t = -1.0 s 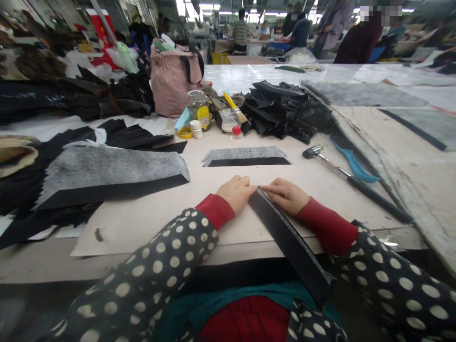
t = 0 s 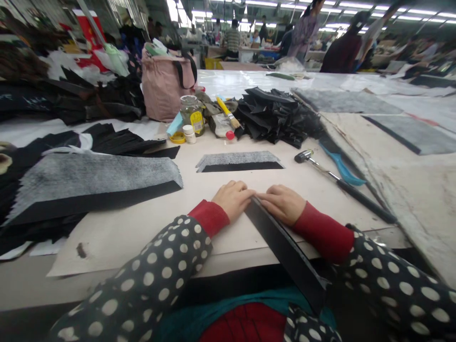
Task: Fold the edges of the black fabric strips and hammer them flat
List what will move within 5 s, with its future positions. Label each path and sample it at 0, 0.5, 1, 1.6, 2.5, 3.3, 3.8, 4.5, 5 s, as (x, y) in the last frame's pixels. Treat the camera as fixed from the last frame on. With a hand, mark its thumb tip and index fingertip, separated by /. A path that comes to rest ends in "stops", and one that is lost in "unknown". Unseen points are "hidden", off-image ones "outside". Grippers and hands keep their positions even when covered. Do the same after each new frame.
folded black fabric strip: (285, 249) (278, 203) (278, 202) (275, 201) (275, 203) (276, 202) (275, 204) (271, 202) (234, 205)
metal hammer with black handle: (340, 182) (339, 181) (322, 184) (291, 190) (307, 210) (359, 210) (360, 229) (338, 187) (338, 187)
left hand: (249, 200)/(255, 193) (233, 188)/(233, 185) (235, 191)/(233, 187) (236, 193)/(232, 189) (236, 193)/(235, 187) (237, 192)/(236, 187) (237, 192)/(235, 187) (233, 188)/(234, 186) (287, 196)/(286, 202)
right hand: (264, 201)/(260, 196) (347, 194)/(338, 183) unknown

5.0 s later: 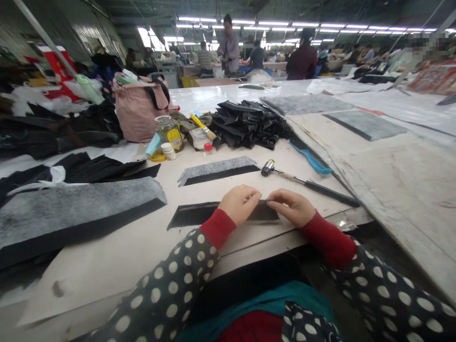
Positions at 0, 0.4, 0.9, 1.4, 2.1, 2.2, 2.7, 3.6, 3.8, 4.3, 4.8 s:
folded black fabric strip: (217, 213) (235, 219) (207, 222) (205, 220) (210, 151) (217, 117) (239, 105) hidden hidden hidden hidden
black fabric strip with grey band: (221, 172) (221, 172) (221, 172) (221, 172) (221, 172) (221, 172) (221, 172) (221, 172) (221, 172) (217, 179) (220, 184)
left hand: (260, 196)/(260, 201) (259, 201)/(261, 204) (256, 199)/(256, 205) (254, 199)/(256, 203) (253, 203)/(270, 194) (258, 208)/(276, 200) (253, 210)/(264, 206) (248, 175)/(246, 172) (250, 178)/(246, 174) (244, 174)/(244, 174) (246, 167)/(249, 168)
right hand: (269, 203)/(268, 203) (269, 202)/(264, 203) (263, 201)/(261, 200) (265, 201)/(261, 202) (264, 136)/(261, 142) (262, 107)/(262, 116) (268, 121)/(264, 121) (268, 168)/(264, 170) (256, 179)/(252, 183) (256, 181)/(245, 178) (249, 184)/(244, 182)

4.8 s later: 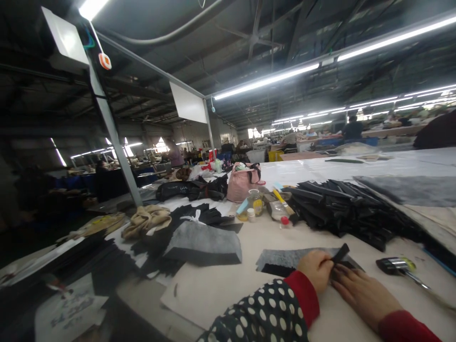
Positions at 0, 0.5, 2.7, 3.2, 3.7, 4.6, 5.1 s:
black fabric strip with grey band: (296, 265) (206, 174) (299, 298) (282, 275) (293, 274) (287, 265) (287, 265)
left hand: (331, 260)/(335, 262) (205, 165)/(213, 169) unknown
right hand: (339, 286)/(331, 279) (330, 263)/(331, 262) unknown

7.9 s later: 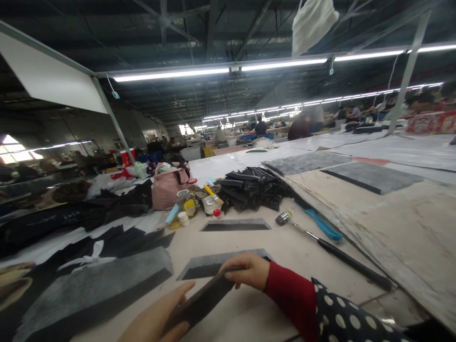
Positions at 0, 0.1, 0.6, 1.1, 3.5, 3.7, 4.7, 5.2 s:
black fabric strip with grey band: (199, 303) (205, 290) (236, 262) (227, 261) (225, 276) stops
right hand: (226, 278)/(220, 278) (236, 264)/(233, 266) (264, 251)/(269, 258) (260, 250)/(268, 257) (259, 260)/(270, 261) (257, 259)/(268, 261) (260, 262)/(270, 264) (260, 262)/(270, 264)

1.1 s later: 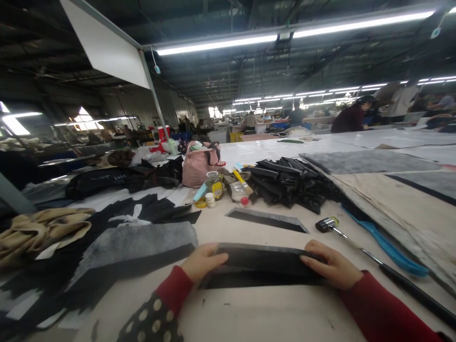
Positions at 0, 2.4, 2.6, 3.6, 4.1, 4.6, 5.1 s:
black fabric strip with grey band: (260, 279) (260, 279) (260, 279) (255, 261) (257, 261) (251, 263) (253, 264)
black fabric strip with grey band: (262, 260) (256, 274) (257, 273) (257, 274) (259, 274) (247, 274) (249, 272)
left hand: (229, 258)/(227, 262) (212, 279)/(204, 282) (211, 279)/(205, 280) (213, 277)/(218, 279) (222, 283)/(217, 286) (291, 279)/(295, 282) (293, 279)/(299, 281)
right hand: (301, 257)/(309, 266) (295, 266)/(305, 269) (293, 264)/(305, 270) (296, 268)/(309, 275) stops

